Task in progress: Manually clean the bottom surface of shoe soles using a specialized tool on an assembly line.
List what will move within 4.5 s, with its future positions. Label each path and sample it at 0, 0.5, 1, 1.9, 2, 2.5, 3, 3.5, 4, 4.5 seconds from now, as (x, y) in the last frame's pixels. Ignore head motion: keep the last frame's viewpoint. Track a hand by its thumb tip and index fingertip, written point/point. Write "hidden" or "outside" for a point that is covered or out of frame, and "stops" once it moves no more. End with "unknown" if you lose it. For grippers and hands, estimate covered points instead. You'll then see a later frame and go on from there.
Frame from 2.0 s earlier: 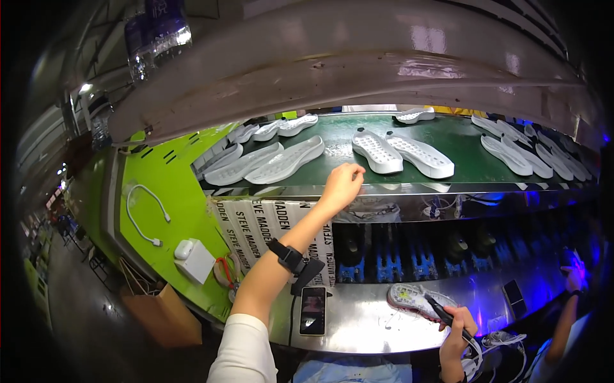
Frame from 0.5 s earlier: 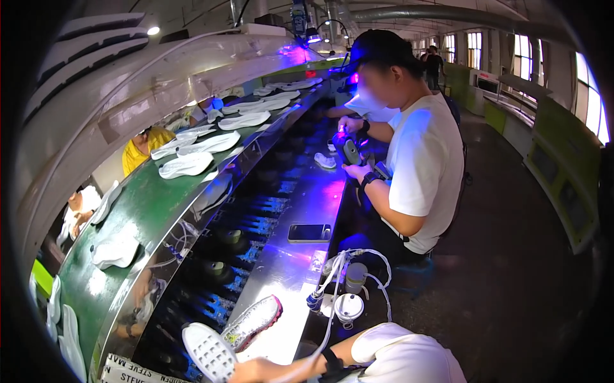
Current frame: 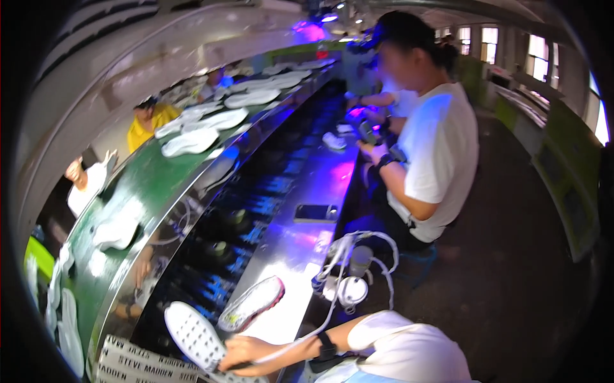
black brush tool with white hose: (242, 364) (254, 365) (258, 367) (240, 370) (236, 357) (251, 376) (258, 356) (263, 347) (280, 316) (263, 370)
white shoe sole: (201, 343) (207, 340) (249, 348) (217, 344) (215, 348) (202, 342) (199, 330) (234, 339) (232, 352) (191, 346)
left hand: (238, 279)/(250, 264) (209, 362)/(221, 343) (238, 343)/(251, 337) (221, 367)/(231, 342) (223, 369)/(227, 346) (203, 363)/(218, 337) (194, 355)/(219, 327) (222, 335)/(243, 328) (226, 350)/(242, 347) (192, 363)/(210, 336)
right hand: (243, 378)/(228, 374) (259, 377)/(246, 378) (266, 373)/(254, 376) (237, 369)/(226, 365) (233, 365)/(217, 360) outside (249, 365)/(251, 372) (259, 358)/(259, 362) (275, 323)/(276, 326) (270, 376)/(263, 376)

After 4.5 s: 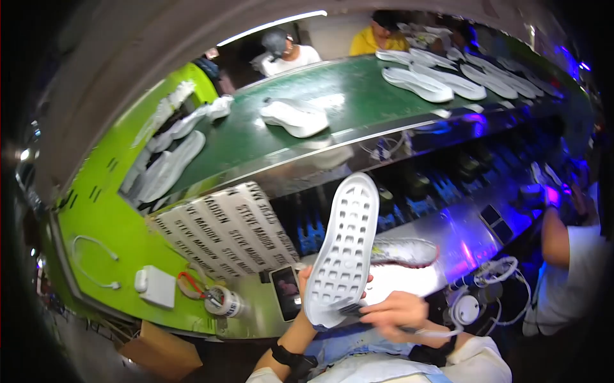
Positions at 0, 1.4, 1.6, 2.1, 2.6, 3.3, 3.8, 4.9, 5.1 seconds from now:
black brush tool with white hose: (376, 316) (354, 295) (368, 269) (333, 324) (346, 288) (341, 308) (365, 308) (378, 275) (374, 279)
white shoe sole: (343, 251) (208, 166) stops
white shoe sole: (295, 117) (333, 285) (346, 293) (329, 274) (315, 260) (316, 261) (347, 256) (331, 262) (331, 261)
left hand: (313, 260)/(352, 250) (305, 290)/(336, 280) (320, 297)/(349, 293) (312, 291)/(337, 285) (304, 274)/(322, 265) (314, 276)/(332, 265) (315, 253)/(342, 253) (309, 274)/(336, 258) (307, 278)/(334, 262)
right hand: (375, 325)/(370, 320) (352, 301)/(341, 293) (363, 278)/(357, 274) (331, 323)/(323, 317) (340, 295)/(334, 279) (330, 311)/(323, 300) (357, 321)/(345, 314) (371, 281)/(364, 270) (365, 286)/(358, 276)

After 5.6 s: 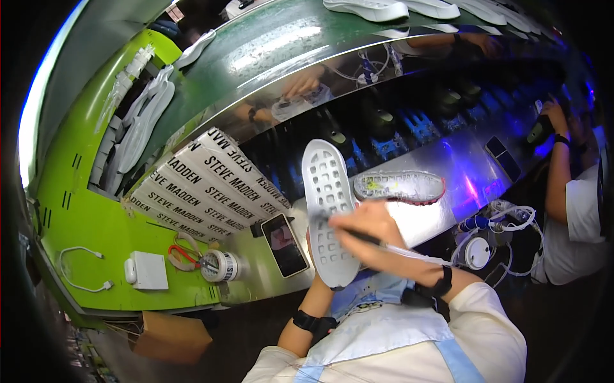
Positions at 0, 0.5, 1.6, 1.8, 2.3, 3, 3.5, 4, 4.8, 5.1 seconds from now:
black brush tool with white hose: (357, 233) (350, 270) (391, 240) (416, 231) (430, 208) (369, 197) (360, 209) (372, 248) (363, 226) (418, 181)
white shoe sole: (330, 213) (329, 199) (381, 212) (378, 220) (354, 227) (340, 218) (335, 215) (338, 210) (351, 217) (336, 199)
left hand: (308, 230)/(339, 212) (300, 209)/(340, 193) (362, 201)/(379, 213) (360, 206)/(370, 217) (340, 219)/(353, 226) (319, 234)/(357, 218) (314, 235)/(344, 216) (312, 223)/(341, 208) (332, 224)/(352, 219) (306, 216)/(344, 197)
right hand: (346, 234)/(338, 224) (345, 280)/(334, 270) (382, 250)/(376, 253) (401, 245)/(395, 246) (421, 211)/(420, 215) (379, 170)/(360, 189) (359, 189)/(346, 203) (369, 242)/(361, 246) (363, 255)/(352, 225) (441, 212)/(413, 183)

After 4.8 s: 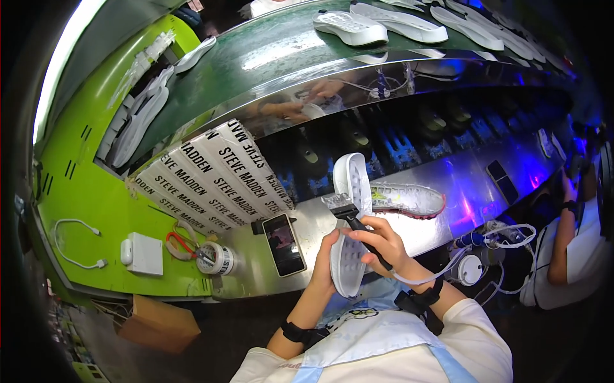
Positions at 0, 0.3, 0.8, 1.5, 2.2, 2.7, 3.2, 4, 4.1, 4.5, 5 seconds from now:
black brush tool with white hose: (365, 235) (423, 195) (309, 48) (431, 173) (365, 238) (335, 294) (342, 289) (369, 279) (383, 279) (374, 250) (356, 241)
white shoe sole: (350, 225) (336, 207) (210, 43) stops
white shoe sole: (350, 28) (350, 28) (350, 28) (338, 32) (333, 233) (328, 224) (320, 207) (355, 257) (345, 258) (342, 211) (339, 214)
left hand: (332, 230)/(352, 227) (310, 221)/(348, 205) (222, 132)/(255, 125) (342, 35)/(329, 41) (302, 251)/(338, 237) (304, 241)/(333, 230) (298, 223)/(332, 220) (360, 231)/(368, 242) (357, 238)/(365, 244) (307, 227)/(354, 208) (310, 230)/(344, 213)
right hand: (363, 262)/(353, 233) (442, 225)/(417, 197) (298, 56)/(301, 48) (443, 170)/(426, 159) (363, 251)/(353, 237) (332, 296)/(320, 290) (338, 296)/(324, 289) (366, 285)/(351, 281) (386, 283)/(373, 280) (377, 250)/(370, 238) (350, 245)/(342, 231)

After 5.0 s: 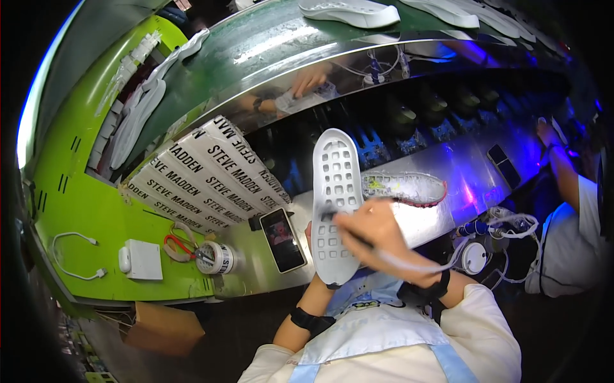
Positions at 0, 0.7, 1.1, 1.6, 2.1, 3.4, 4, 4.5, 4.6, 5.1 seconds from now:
black brush tool with white hose: (355, 235) (359, 264) (370, 264) (402, 248) (423, 181) (425, 213) (371, 244) hidden hidden hidden
white shoe sole: (337, 207) (332, 191) (368, 192) (373, 223) (351, 210) (184, 77) stops
white shoe sole: (349, 11) (349, 11) (349, 11) (349, 11) (349, 11) (257, 141) (360, 220) (348, 191) (349, 183) (340, 184)
left hand: (309, 225)/(342, 206) (301, 202)/(344, 188) (331, 194)/(370, 192) (355, 205)/(368, 218) (318, 215)/(351, 211) (240, 184)/(275, 145) (305, 209)/(333, 192) (361, 199)/(382, 197) (364, 201)/(383, 200) (342, 197)/(360, 197)
right hand: (350, 239)/(340, 225) (346, 272)/(340, 270) (360, 266)/(353, 270) (394, 253)/(388, 252) (415, 186)/(409, 179) (410, 221)/(406, 202) (356, 246)/(351, 232) (340, 283)/(332, 271) (348, 265)/(341, 252) (344, 265)/(336, 262)

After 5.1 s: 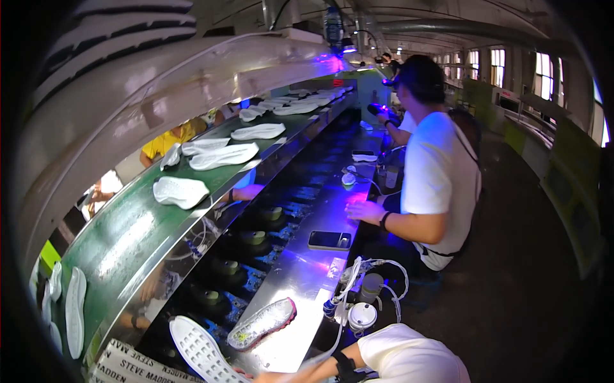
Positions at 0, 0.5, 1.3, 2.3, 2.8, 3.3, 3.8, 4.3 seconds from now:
black brush tool with white hose: hidden (274, 376) (278, 372) (228, 348) outside outside (264, 378) (272, 364)
white shoe sole: (204, 352) (229, 350) (265, 371) (215, 363) (199, 362) (194, 359) (207, 347) (240, 361)
left hand: (220, 358)/(235, 350) (219, 375)/(234, 368) (251, 366)/(263, 371) outside/(237, 360) outside/(220, 357) (197, 376)/(218, 351) (198, 368)/(222, 345) (231, 355)/(249, 346)
right hand: outside outside (283, 382)/outside (228, 356)/(215, 348) outside outside outside (266, 374)/(267, 376)

